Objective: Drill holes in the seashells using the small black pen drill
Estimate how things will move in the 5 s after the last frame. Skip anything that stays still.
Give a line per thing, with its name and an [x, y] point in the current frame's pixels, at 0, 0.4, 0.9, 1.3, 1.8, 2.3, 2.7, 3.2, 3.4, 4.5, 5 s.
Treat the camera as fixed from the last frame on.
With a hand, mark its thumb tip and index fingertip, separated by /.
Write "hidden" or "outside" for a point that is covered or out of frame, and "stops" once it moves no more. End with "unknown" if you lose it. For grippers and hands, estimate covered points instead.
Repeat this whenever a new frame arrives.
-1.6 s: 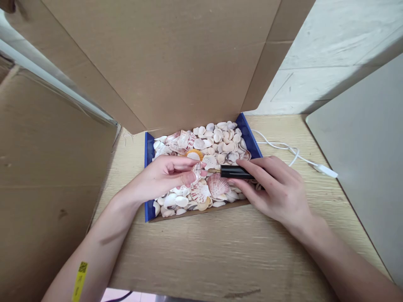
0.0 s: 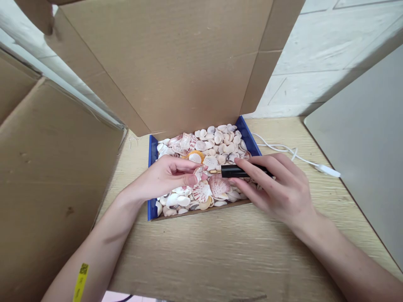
small black pen drill: [241, 171] [241, 177] [239, 176] [240, 175] [238, 176] [238, 176] [238, 176] [233, 181] [231, 181] [232, 179] [244, 166]
small pink and white seashell: [200, 174] [201, 182] [200, 178] [201, 179] [200, 175] [201, 175] [201, 179] [203, 178] [204, 177] [205, 174] [196, 160]
left hand: [202, 180]/[208, 182] [201, 190]/[212, 185] [201, 186]/[209, 181] [204, 189]/[208, 187] [202, 186]/[209, 172] [205, 186]/[208, 180] [204, 190]/[204, 189] [207, 189]/[213, 172] [207, 188]/[212, 168] [208, 185]/[212, 170] [199, 166]/[203, 150]
right hand: [236, 180]/[237, 162] [239, 182]/[241, 168] [234, 186]/[234, 164] [240, 180]/[240, 168] [234, 183]/[234, 164] [239, 182]/[238, 169] [240, 182]/[239, 170] [229, 189]/[233, 172] [227, 192]/[228, 170] [229, 187]/[230, 169] [240, 175]/[241, 157]

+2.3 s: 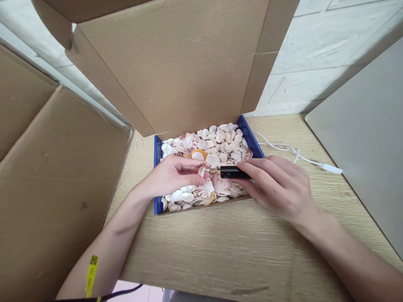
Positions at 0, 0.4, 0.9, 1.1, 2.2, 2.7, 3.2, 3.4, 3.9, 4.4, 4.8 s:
small black pen drill: [239, 172] [239, 171] [234, 176] [232, 176] [233, 175] [245, 162] [241, 165] [241, 164] [244, 164] [243, 168] [242, 167]
small pink and white seashell: [204, 171] [204, 175] [205, 174] [206, 173] [207, 170] [198, 157] [200, 160] [201, 160] [206, 170] [206, 167] [205, 174]
left hand: [207, 182]/[211, 175] [207, 185]/[206, 185] [209, 184]/[215, 169] [209, 183]/[214, 165] [210, 181]/[214, 166] [202, 162]/[205, 148] [202, 165]/[209, 148] [202, 166]/[209, 149] [207, 178]/[215, 164] [209, 175]/[214, 162] [207, 183]/[216, 169]
right hand: [240, 177]/[238, 165] [241, 178]/[239, 165] [230, 184]/[234, 167] [228, 186]/[229, 166] [231, 182]/[231, 164] [241, 170]/[242, 154] [239, 173]/[239, 156] [240, 172]/[239, 155] [243, 168]/[245, 157] [241, 174]/[243, 162] [242, 174]/[242, 157]

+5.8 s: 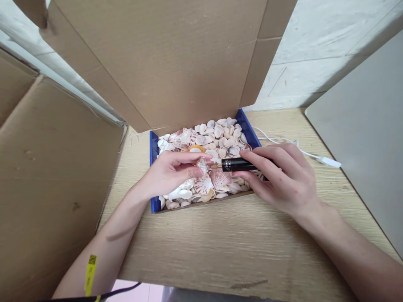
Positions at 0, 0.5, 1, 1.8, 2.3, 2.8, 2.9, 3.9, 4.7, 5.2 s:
small black pen drill: [241, 164] [245, 159] [244, 160] [244, 161] [244, 162] [242, 165] [240, 163] [240, 167] [238, 167] [233, 170]
left hand: [206, 171]/[214, 159] [204, 166]/[210, 152] [205, 168]/[211, 154] [205, 168]/[209, 153] [207, 171]/[211, 156] [206, 169]/[210, 154] [206, 168]/[209, 153] [208, 175]/[212, 157] [209, 179]/[217, 160] [209, 180]/[219, 159]
right hand: [238, 171]/[241, 155] [241, 167]/[246, 151] [241, 167]/[247, 152] [242, 166]/[244, 154] [244, 168]/[246, 154] [234, 173]/[241, 156] [237, 172]/[240, 154] [236, 174]/[240, 157] [234, 176]/[241, 163] [229, 179]/[231, 157]

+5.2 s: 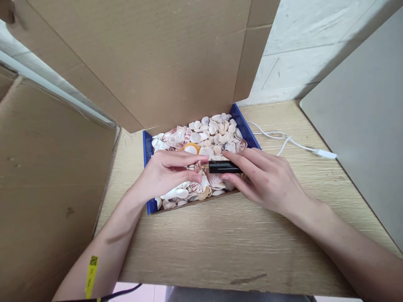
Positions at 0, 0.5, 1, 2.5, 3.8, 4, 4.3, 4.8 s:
small black pen drill: [227, 167] [228, 167] [223, 164] [231, 159] [235, 159] [234, 163] stops
small pink and white seashell: [198, 168] [200, 168] [195, 158] [189, 152] [197, 163] [195, 161] [197, 168] [195, 164]
left hand: [204, 178]/[212, 157] [204, 178]/[213, 157] [200, 166]/[202, 148] [193, 156]/[198, 139] [200, 168]/[205, 156] [198, 167]/[204, 157] [200, 173]/[205, 162] [199, 171]/[203, 161]
right hand: [224, 177]/[225, 154] [228, 170]/[226, 152] [223, 174]/[225, 156] [231, 169]/[233, 154] [236, 165]/[237, 146] [234, 168]/[235, 153] [241, 165]/[238, 153] [234, 169]/[234, 150]

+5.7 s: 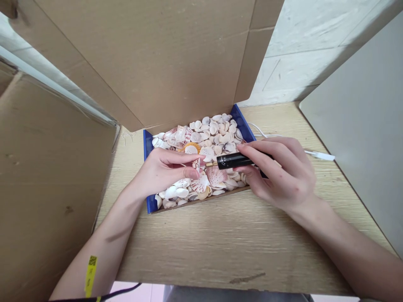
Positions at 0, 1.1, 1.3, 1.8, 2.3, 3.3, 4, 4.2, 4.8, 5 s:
small black pen drill: [236, 160] [228, 166] [229, 164] [229, 164] [230, 163] [236, 157] [239, 153] [240, 154] [238, 161] [238, 159]
small pink and white seashell: [198, 165] [200, 164] [200, 158] [200, 161] [198, 160] [192, 151] [197, 155] [200, 163] stops
left hand: [200, 173]/[204, 157] [202, 171]/[208, 156] [203, 170]/[206, 140] [203, 170]/[208, 150] [202, 165]/[206, 152] [196, 157]/[200, 145] [199, 163]/[203, 145] [203, 170]/[209, 157] stops
right hand: [241, 163]/[237, 148] [227, 175]/[232, 160] [229, 173]/[232, 158] [229, 173]/[232, 157] [230, 170]/[234, 157] [237, 164]/[239, 150] [240, 161]/[239, 145] [242, 159]/[243, 141] [238, 164]/[239, 155] [238, 165]/[240, 151]

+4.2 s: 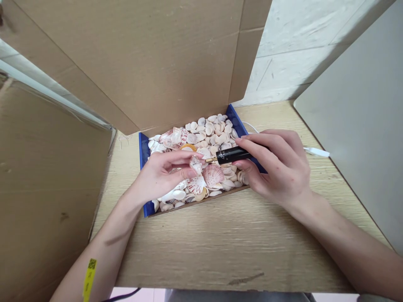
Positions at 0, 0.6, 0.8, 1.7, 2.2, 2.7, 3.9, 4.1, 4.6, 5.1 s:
small black pen drill: [235, 154] [233, 161] [233, 159] [234, 163] [231, 162] [226, 169] [233, 158] [234, 158] [234, 163] [232, 165]
left hand: [199, 171]/[204, 158] [197, 170]/[204, 158] [197, 172]/[204, 161] [198, 173]/[202, 156] [200, 178]/[206, 168] [203, 179]/[211, 163] [196, 165]/[201, 152] [198, 170]/[204, 159] [198, 173]/[203, 157] [201, 177]/[204, 167]
right hand: [237, 159]/[236, 141] [233, 165]/[235, 156] [233, 166]/[235, 152] [228, 171]/[232, 155] [235, 165]/[231, 155] [223, 177]/[227, 162] [231, 165]/[232, 151] [236, 164]/[231, 149] [231, 168]/[233, 158] [231, 171]/[232, 156]

